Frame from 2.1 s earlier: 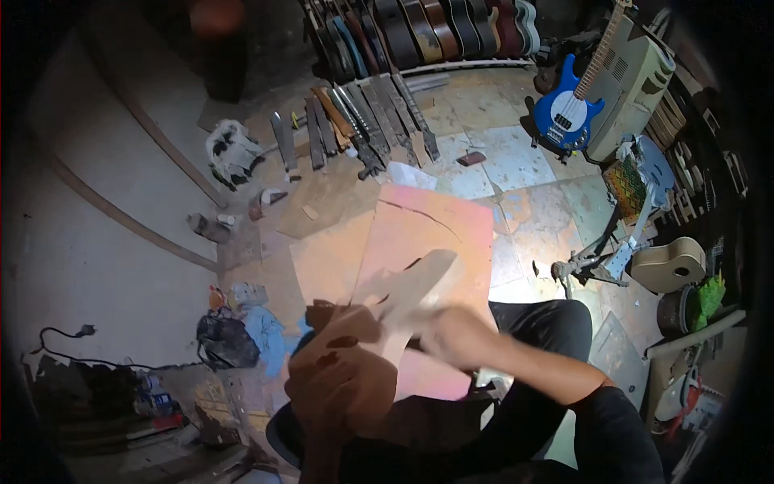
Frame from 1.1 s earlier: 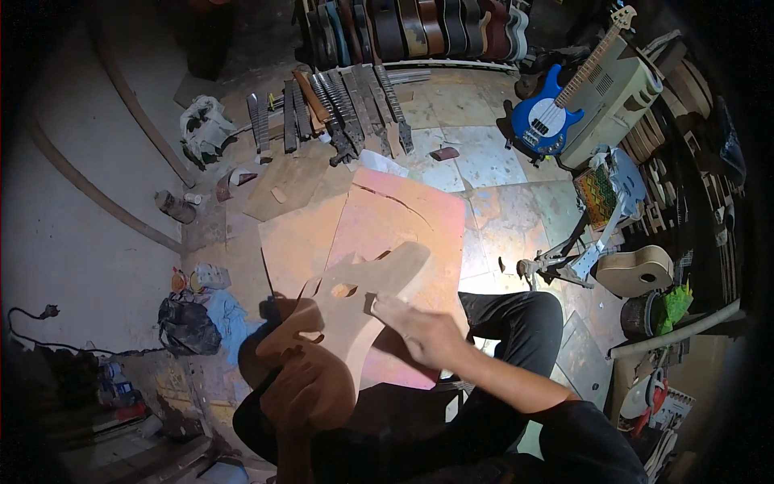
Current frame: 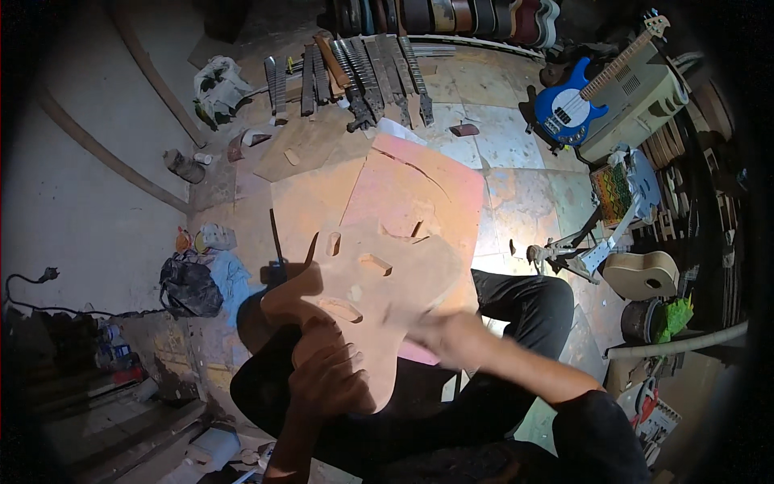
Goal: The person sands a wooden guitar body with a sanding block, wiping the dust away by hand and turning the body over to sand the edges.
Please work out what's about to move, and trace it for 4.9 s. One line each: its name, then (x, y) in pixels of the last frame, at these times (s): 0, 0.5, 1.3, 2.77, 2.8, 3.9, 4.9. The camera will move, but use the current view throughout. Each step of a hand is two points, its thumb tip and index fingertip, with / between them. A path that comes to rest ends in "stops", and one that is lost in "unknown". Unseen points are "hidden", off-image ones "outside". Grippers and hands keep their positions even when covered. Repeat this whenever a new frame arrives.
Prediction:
unfinished wooden guitar body: (365, 302) (369, 289) (356, 300) (360, 219) (360, 220) (387, 265) (388, 294)
sanding block with sandpaper: (403, 318) (447, 247) (452, 245) (497, 238) (497, 239) (468, 257) (471, 262)
left hand: (359, 373)/(360, 379) (353, 363)/(351, 367) (331, 379)/(331, 383) (318, 310)/(299, 285) (315, 308)/(299, 286) (386, 285)/(334, 230) (387, 289)/(340, 253)
right hand: (439, 331)/(412, 315) (467, 269)/(434, 249) (448, 251)/(449, 265) (475, 264)/(471, 224) (472, 268)/(468, 225) (452, 284)/(449, 255) (475, 299)/(470, 248)

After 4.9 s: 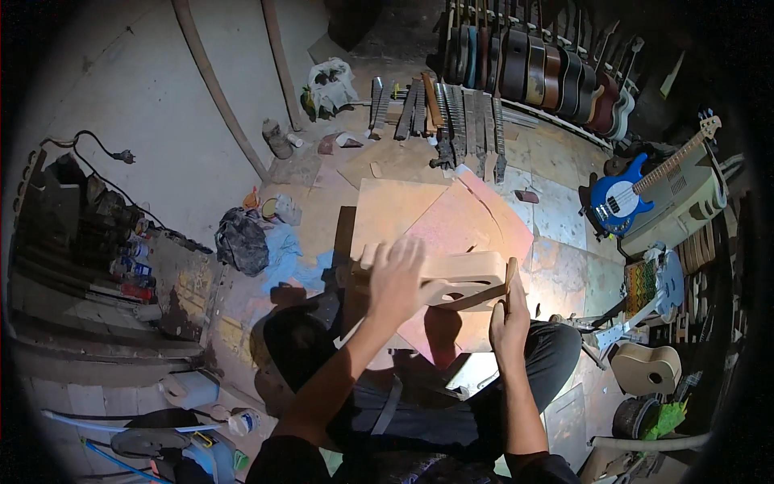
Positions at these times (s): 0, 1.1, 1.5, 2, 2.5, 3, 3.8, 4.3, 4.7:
unfinished wooden guitar body: (441, 281) (486, 271) (485, 269) (479, 273) (467, 289) (440, 287) (466, 290) stops
sanding block with sandpaper: (510, 276) (499, 246) (491, 252) (496, 261) (482, 281) (545, 283) (455, 323) (452, 318) (455, 316)
left hand: (442, 277)/(417, 237) (467, 265)/(454, 240) (463, 262)/(454, 243) (462, 281)/(441, 255) (423, 301)/(401, 272) (383, 306)/(373, 275) (468, 293)/(470, 250) (469, 291)/(467, 247) (466, 290)/(467, 257)
right hand: (505, 308)/(512, 263) (486, 287)/(487, 245) (484, 299)/(479, 254) (495, 299)/(490, 260) (480, 308)/(473, 271) (543, 302)/(537, 295) (449, 333)/(447, 318) (445, 312)/(441, 300) (457, 313)/(454, 314)

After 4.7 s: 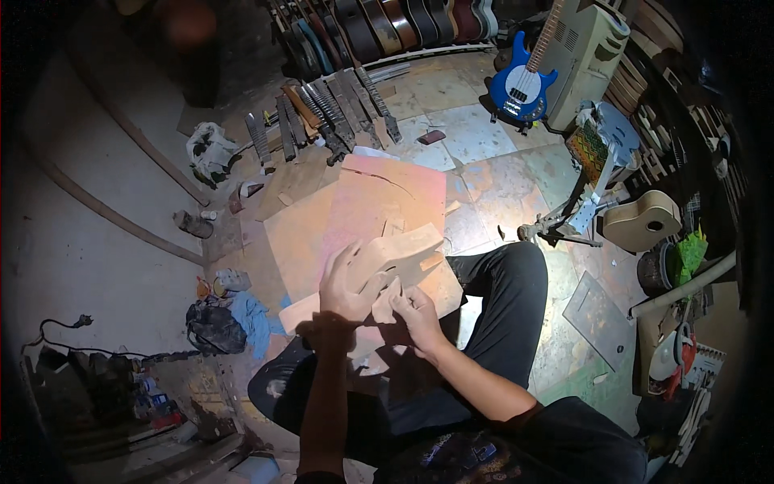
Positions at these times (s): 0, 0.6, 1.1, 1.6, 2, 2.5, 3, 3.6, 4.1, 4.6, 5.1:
unfinished wooden guitar body: (377, 276) (371, 280) (368, 276) (368, 274) (370, 270) (369, 266) (368, 266) (366, 263) stops
sanding block with sandpaper: (388, 301) (403, 284) (386, 292) (408, 287) (429, 270) (418, 256) (420, 249) (419, 250) (425, 244) stops
left hand: (378, 276)/(358, 247) (384, 307)/(373, 281) (369, 287)/(371, 272) (380, 285)/(351, 260) (378, 271)/(346, 250) (375, 266)/(345, 251) (371, 274)/(342, 260) (376, 264)/(347, 249) stops
right hand: (388, 299)/(387, 300) (398, 284)/(399, 280) (373, 297)/(378, 291) (421, 281)/(419, 276) (433, 258)/(433, 254) (412, 251)/(415, 259) (415, 246)/(425, 248) stops

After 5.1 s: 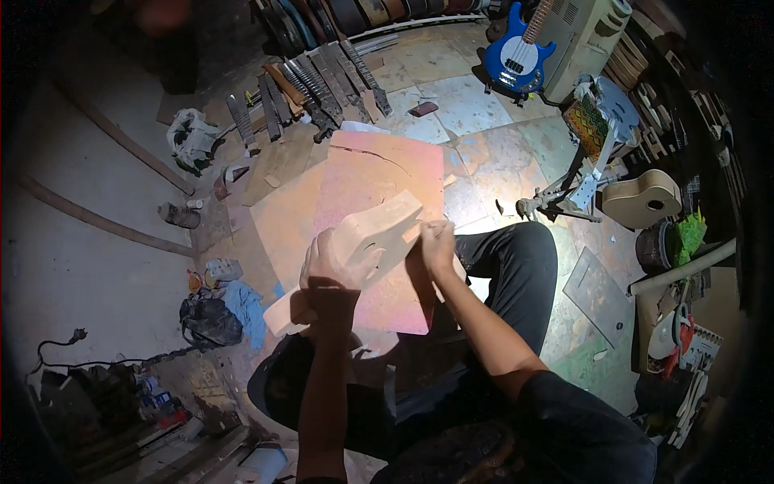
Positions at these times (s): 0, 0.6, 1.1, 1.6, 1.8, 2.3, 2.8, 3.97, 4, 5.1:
sanding block with sandpaper: (424, 226) (419, 230) (414, 228) (424, 224) (420, 231) (419, 224) (411, 236) (409, 238) (408, 234) (423, 226)
left hand: (376, 252)/(342, 235) (375, 252)/(339, 235) (372, 253)/(335, 238) (375, 252)/(338, 235) (377, 253)/(339, 236) (376, 252)/(337, 234) (371, 248)/(333, 232) (372, 253)/(337, 237) (370, 254)/(335, 238) (352, 252)/(339, 273)

